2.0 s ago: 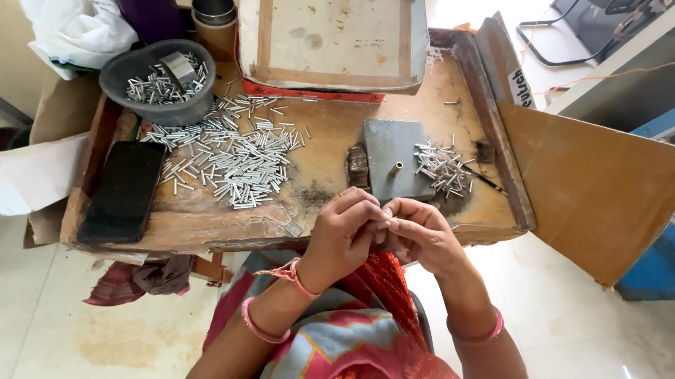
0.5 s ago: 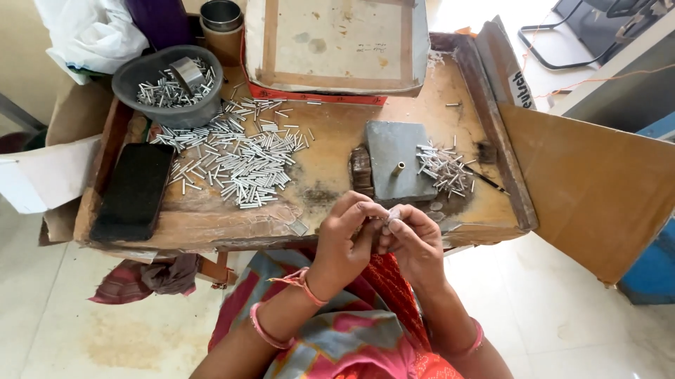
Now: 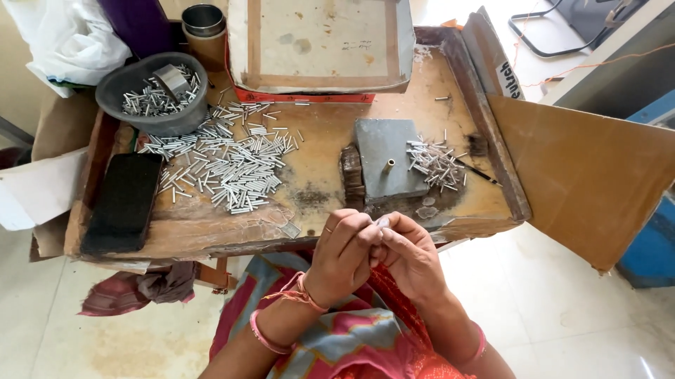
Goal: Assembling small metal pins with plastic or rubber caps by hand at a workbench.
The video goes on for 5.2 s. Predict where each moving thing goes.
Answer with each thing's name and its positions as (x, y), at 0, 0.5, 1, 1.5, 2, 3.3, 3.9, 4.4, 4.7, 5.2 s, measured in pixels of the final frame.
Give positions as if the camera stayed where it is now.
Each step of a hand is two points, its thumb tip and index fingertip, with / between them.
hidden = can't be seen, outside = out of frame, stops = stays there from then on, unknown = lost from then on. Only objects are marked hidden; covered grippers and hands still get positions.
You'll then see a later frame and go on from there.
small silver metal pin: hidden (384, 232) (387, 238) (384, 232) (390, 235) (390, 243) (390, 244) (391, 235) (389, 215) hidden
small translucent film piece: (382, 222) (399, 230) (397, 232) (392, 233) (395, 231) hidden hidden hidden hidden hidden
left hand: (372, 240)/(378, 227) (372, 240)/(377, 237) (383, 243)/(375, 241) (380, 239)/(374, 235) (385, 239)/(380, 237) (387, 239)/(374, 242) (389, 243)/(374, 248) (390, 234)/(381, 239) (381, 214)/(372, 223) (375, 176)/(352, 138)
right hand: (395, 227)/(388, 226) (396, 242)/(398, 236) (402, 239)/(400, 236) (393, 244)/(394, 234) (401, 236)/(402, 231) (394, 243)/(400, 236) (395, 246)/(402, 244) (390, 242)/(396, 233) (391, 218)/(393, 215) (389, 168)/(389, 153)

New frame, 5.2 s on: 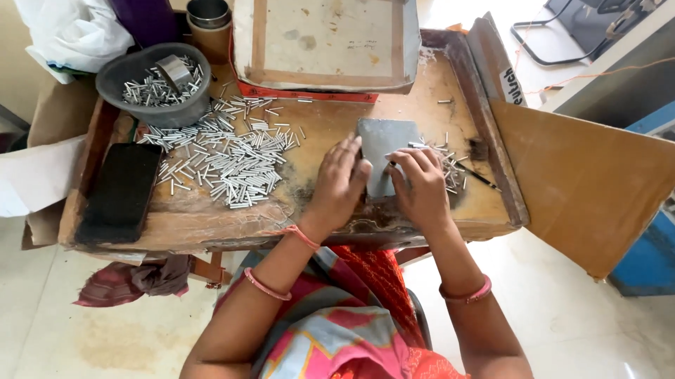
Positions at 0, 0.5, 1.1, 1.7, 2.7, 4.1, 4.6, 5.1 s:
small translucent film piece: hidden hidden hidden (379, 206) (383, 234) (402, 219) (400, 213) (381, 213)
left hand: (379, 175)/(357, 137) (334, 127)/(352, 122) (341, 168)/(343, 161) (337, 181)/(333, 169) (371, 250)/(382, 228) (318, 187)/(327, 171) (304, 161)/(306, 160) (350, 209)/(357, 201)
right hand: (393, 169)/(394, 153) (381, 171)/(383, 166) (356, 172)/(352, 164) (381, 210)/(383, 203) (384, 245)/(381, 244) (401, 221)/(404, 218) (398, 217)/(401, 214) (382, 221)/(381, 217)

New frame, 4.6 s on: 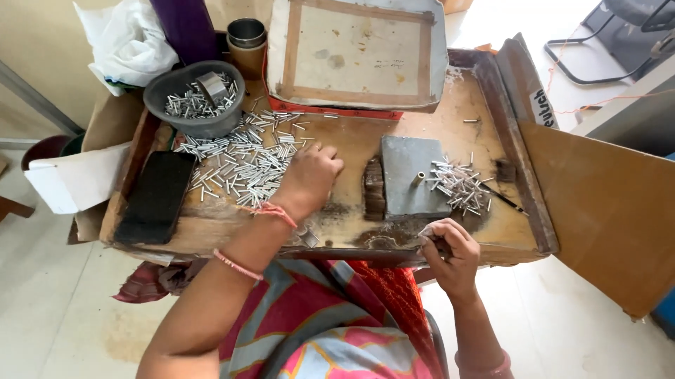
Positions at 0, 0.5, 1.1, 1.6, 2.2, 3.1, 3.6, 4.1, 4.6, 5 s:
small translucent film piece: (425, 233) (406, 232) (405, 243) (407, 255) (414, 256) (411, 257) (418, 259) (417, 261) (414, 264) (420, 264)
left hand: (331, 176)/(333, 174) (374, 226)/(382, 219) (395, 257)/(402, 243) (391, 266)/(402, 257) (398, 267)/(389, 263) (396, 264)/(389, 260) (403, 270)/(395, 266) stops
right hand: (423, 237)/(427, 234) (407, 239)/(406, 236) (412, 255)/(404, 244) (409, 267)/(409, 260) (417, 267)/(417, 260) (411, 267)/(418, 261) (421, 271)/(420, 263) (420, 272)/(419, 266) (416, 269)/(418, 262) (422, 272)/(422, 269)

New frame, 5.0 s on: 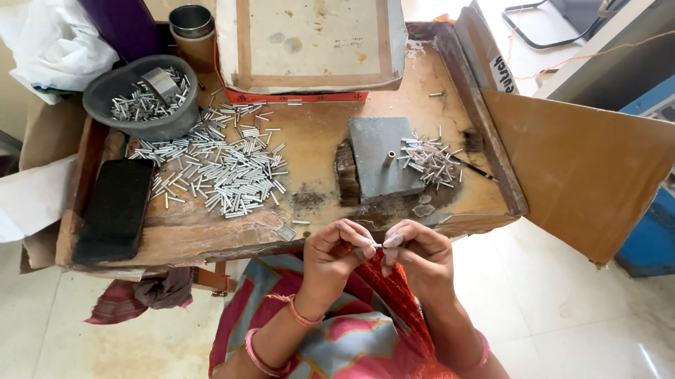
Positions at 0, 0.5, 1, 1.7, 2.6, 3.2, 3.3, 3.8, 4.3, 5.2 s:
small silver metal pin: (379, 245) (375, 245) (375, 242) (379, 247) (381, 250) (390, 187) (410, 166) hidden hidden hidden
left hand: (373, 250)/(365, 247) (374, 252)/(366, 248) (371, 248)/(364, 244) (373, 245)/(369, 249) (377, 252)/(366, 257) (365, 189)/(359, 184) (352, 169)/(342, 146) (342, 135)/(347, 137) (336, 146)/(337, 150) (348, 197)/(348, 173)
right hand: (394, 249)/(394, 246) (389, 249)/(389, 240) (384, 246)/(383, 240) (384, 250)/(387, 242) (385, 250)/(391, 242) (399, 189)/(402, 187) (417, 169)/(419, 165) (360, 188)/(358, 180) (350, 181)/(345, 170) (373, 189)/(369, 185)

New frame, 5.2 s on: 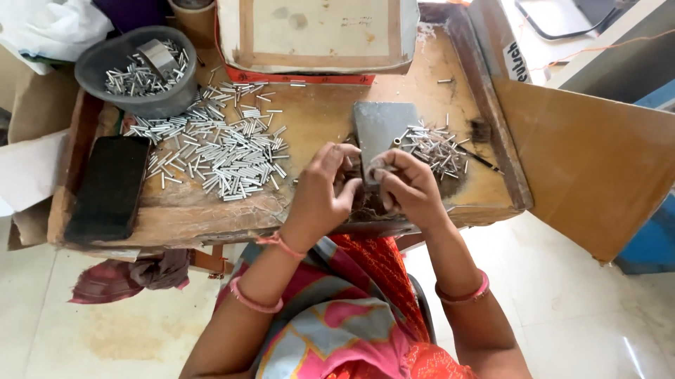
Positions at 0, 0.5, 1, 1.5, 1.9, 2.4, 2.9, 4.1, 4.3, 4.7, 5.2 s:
small silver metal pin: (301, 191) (301, 191) (301, 191) (357, 198) (371, 206) (390, 218) (411, 231) (400, 243) (401, 246) (396, 250) (347, 224)
small translucent film piece: (374, 172) (381, 202) (377, 232) (375, 223) (390, 208) (391, 223) (405, 221) (394, 218) (398, 226) (389, 227) hidden
left hand: (355, 180)/(356, 155) (371, 204)/(366, 202) (345, 223)/(344, 220) (344, 202)/(350, 192) (375, 221)/(383, 209) (378, 239)/(387, 224) (388, 235)/(380, 232) (383, 234)/(376, 231) (385, 238)/(377, 234) (379, 234)/(373, 233) (339, 216)/(329, 212)
right hand: (381, 173)/(377, 169) (372, 217)/(378, 203) (380, 237)/(381, 229) (376, 228)/(379, 221) (399, 213)/(393, 212) (397, 238)/(392, 225) (412, 231)/(409, 225) (397, 233)/(397, 218) (401, 236)/(400, 226) (392, 228)/(394, 223) (362, 209)/(362, 190)

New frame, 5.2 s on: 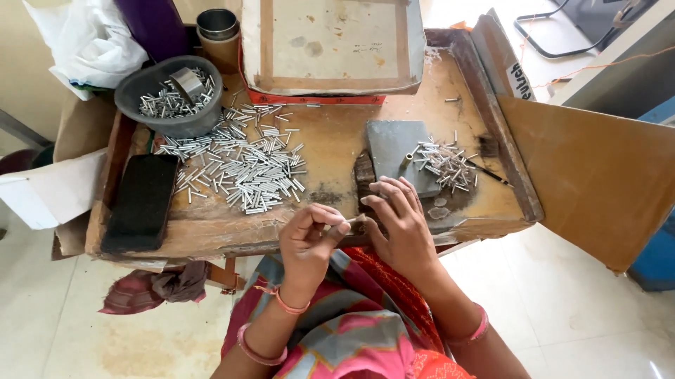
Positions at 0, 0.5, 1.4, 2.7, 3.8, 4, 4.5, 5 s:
small silver metal pin: (351, 221) (372, 228) (382, 242) (384, 241) hidden hidden hidden hidden
left hand: (346, 226)/(336, 221) (362, 225)/(361, 229) (379, 238)/(368, 244) (383, 247)/(373, 248) (348, 175)/(356, 159) (344, 145)/(357, 136) (332, 151)/(353, 141) (355, 192)/(355, 179)
right hand: (367, 218)/(367, 200) (382, 227)/(386, 222) (387, 241)/(393, 238) (391, 249)/(394, 239) (366, 218)/(369, 201) (367, 206)/(364, 195) (366, 194)/(365, 184) (367, 189)/(368, 184)

